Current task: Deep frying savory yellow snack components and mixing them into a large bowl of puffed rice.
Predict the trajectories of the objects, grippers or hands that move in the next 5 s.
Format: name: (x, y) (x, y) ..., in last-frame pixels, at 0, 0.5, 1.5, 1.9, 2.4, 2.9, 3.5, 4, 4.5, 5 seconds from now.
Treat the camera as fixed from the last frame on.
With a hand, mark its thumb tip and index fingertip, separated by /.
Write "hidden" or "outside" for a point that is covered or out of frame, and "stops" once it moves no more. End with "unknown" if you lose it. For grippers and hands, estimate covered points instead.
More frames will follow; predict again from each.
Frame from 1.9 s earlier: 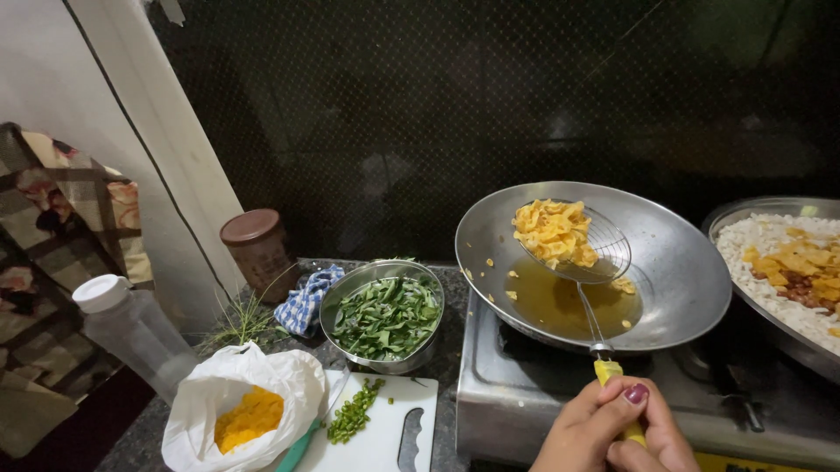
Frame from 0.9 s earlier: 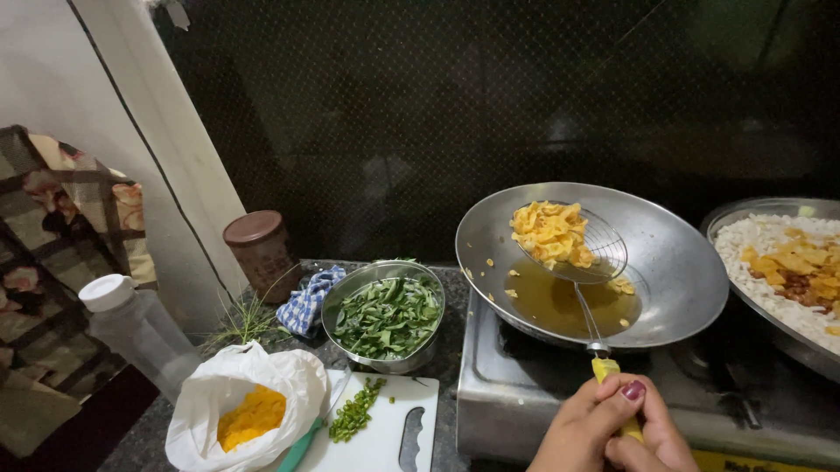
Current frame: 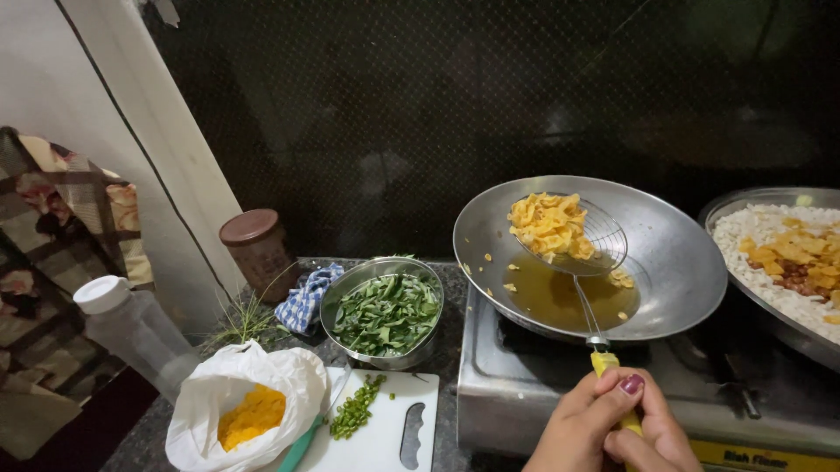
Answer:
wire skimmer with yellow handle: (585, 305) (583, 300) (583, 304) (584, 305) (586, 306) (589, 306) (587, 304) (580, 309) (583, 314) (594, 330)
scoop of fried yellow corn flakes: (550, 226) (547, 222) (547, 225) (548, 227) (551, 228) (553, 227) (552, 224) (544, 224) (556, 233) (569, 239)
left hand: (627, 387)/(639, 383) (622, 380)/(630, 378) (623, 387)/(631, 388) (624, 385)/(633, 387) (626, 386)/(637, 385) (627, 388)/(638, 387) (627, 391)/(636, 388) (619, 394)/(628, 393) (607, 396)/(627, 402) (619, 420)/(640, 438)
right hand: (615, 444)/(605, 386) (606, 439)/(600, 389) (612, 445)/(603, 390) (611, 446)/(601, 387) (612, 446)/(602, 386) (615, 447)/(605, 387) (613, 447)/(603, 385) (602, 458)/(595, 403) (586, 438)/(581, 395) (592, 466)/(589, 413)

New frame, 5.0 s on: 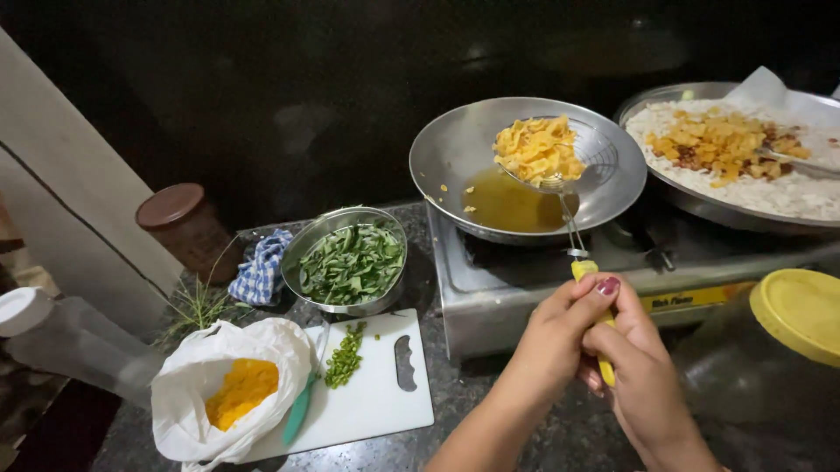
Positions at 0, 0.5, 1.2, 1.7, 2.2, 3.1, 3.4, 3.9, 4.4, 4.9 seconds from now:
wire skimmer with yellow handle: (570, 223) (566, 220) (573, 186) (568, 186) (569, 187) (578, 176) (573, 192) (650, 145) (776, 144) outside
scoop of fried yellow corn flakes: (538, 149) (525, 143) (528, 110) (526, 118) (528, 121) (535, 97) (530, 125) (620, 64) (780, 72) outside
left hand: (603, 286)/(617, 298) (599, 285)/(617, 296) (620, 240)/(634, 248) (620, 233)/(628, 246) (618, 237)/(627, 245) (627, 235)/(634, 249) (623, 238)/(633, 248) (705, 199)/(707, 215) (764, 192)/(759, 197) (747, 193)/(727, 169)
right hand: (588, 329)/(576, 291) (584, 332)/(572, 296) (616, 297)/(597, 263) (612, 289)/(594, 255) (609, 287)/(593, 255) (616, 292)/(596, 250) (614, 294)/(595, 256) (693, 252)/(671, 218) (801, 203)/(803, 161) outside

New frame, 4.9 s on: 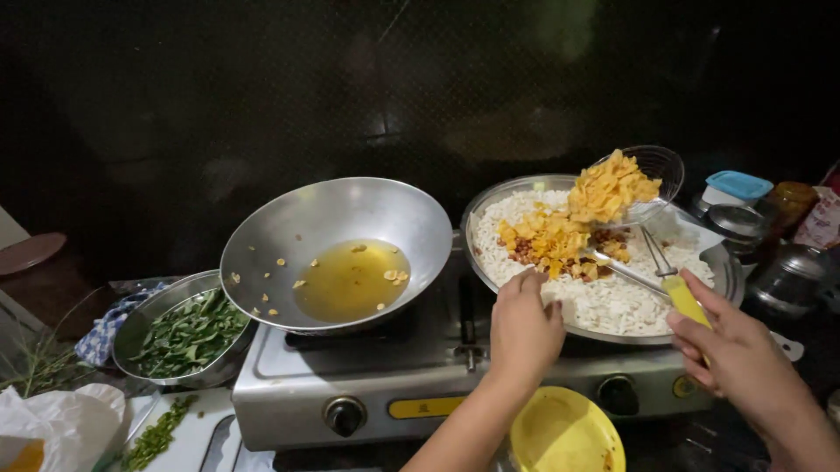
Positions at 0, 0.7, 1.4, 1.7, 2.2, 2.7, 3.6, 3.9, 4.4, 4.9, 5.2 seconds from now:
wire skimmer with yellow handle: (655, 248) (678, 255) (669, 250) (674, 253) (673, 263) (654, 260) (572, 273) (652, 280) (608, 253) (597, 237) (606, 239)
scoop of fried yellow corn flakes: (610, 189) (613, 199) (572, 228) (558, 236) (558, 237) (563, 240) (553, 242) (557, 249) (546, 245) stops
left hand: (554, 300)/(542, 274) (546, 308)/(534, 273) (544, 311)/(533, 276) (542, 312)/(533, 279) (538, 312)/(534, 284) (539, 313)/(533, 288) (540, 313)/(535, 295) (540, 314)/(535, 298) (536, 314)/(534, 300) (533, 322)/(533, 305) (536, 322)/(535, 305)
right hand: (669, 317)/(692, 277) (727, 344)/(737, 296) (725, 350)/(723, 293) (726, 342)/(726, 293) (740, 347)/(730, 299) (699, 339)/(703, 297) (634, 341)/(631, 303) (712, 362)/(703, 313) (661, 335)/(657, 296) (633, 307)/(636, 275) (644, 310)/(645, 283)

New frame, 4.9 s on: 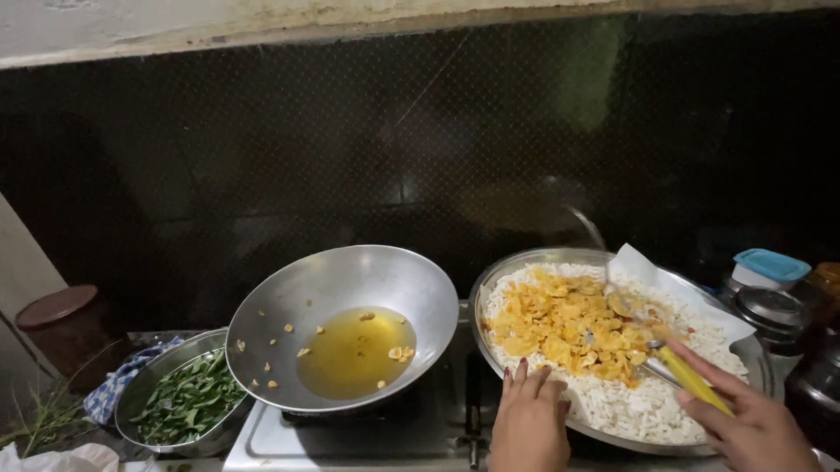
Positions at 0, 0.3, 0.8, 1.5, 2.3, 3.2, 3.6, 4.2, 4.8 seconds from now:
wire skimmer with yellow handle: (631, 312) (642, 314) (678, 340) (645, 379) (661, 358) (610, 327) (617, 315) (664, 310) (595, 334)
scoop of fried yellow corn flakes: (570, 325) (574, 327) (577, 321) (589, 324) stops
right hand: (677, 398)/(679, 358) (690, 401)/(689, 367) (731, 432)/(723, 381) outside/(699, 413) (731, 463)/(720, 406) (666, 410)/(666, 371) (667, 399)/(664, 355) (701, 406)/(701, 364) (661, 421)/(658, 380)

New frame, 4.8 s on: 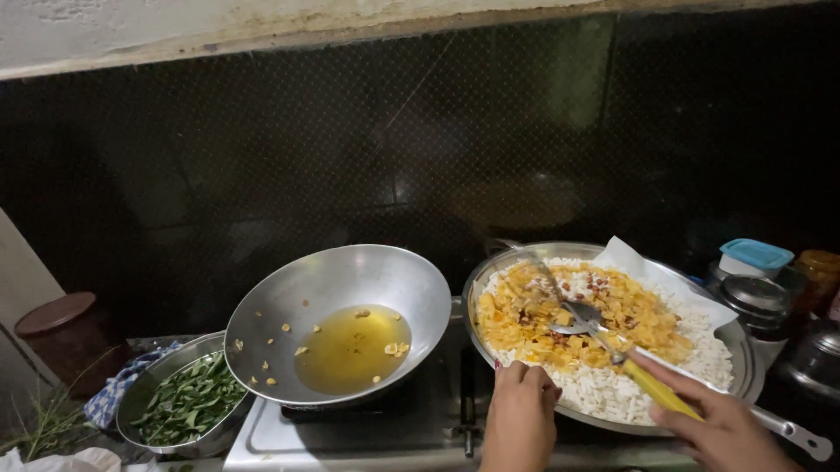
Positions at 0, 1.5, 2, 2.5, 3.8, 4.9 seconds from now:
wire skimmer with yellow handle: (585, 326) hidden hidden (604, 323) (452, 356) (439, 360)
left hand: (555, 392)/(548, 391) (567, 384)/(556, 381) (509, 409)/(533, 393) (463, 427)/(488, 413) (257, 395)/(258, 386) (267, 378)/(269, 369)

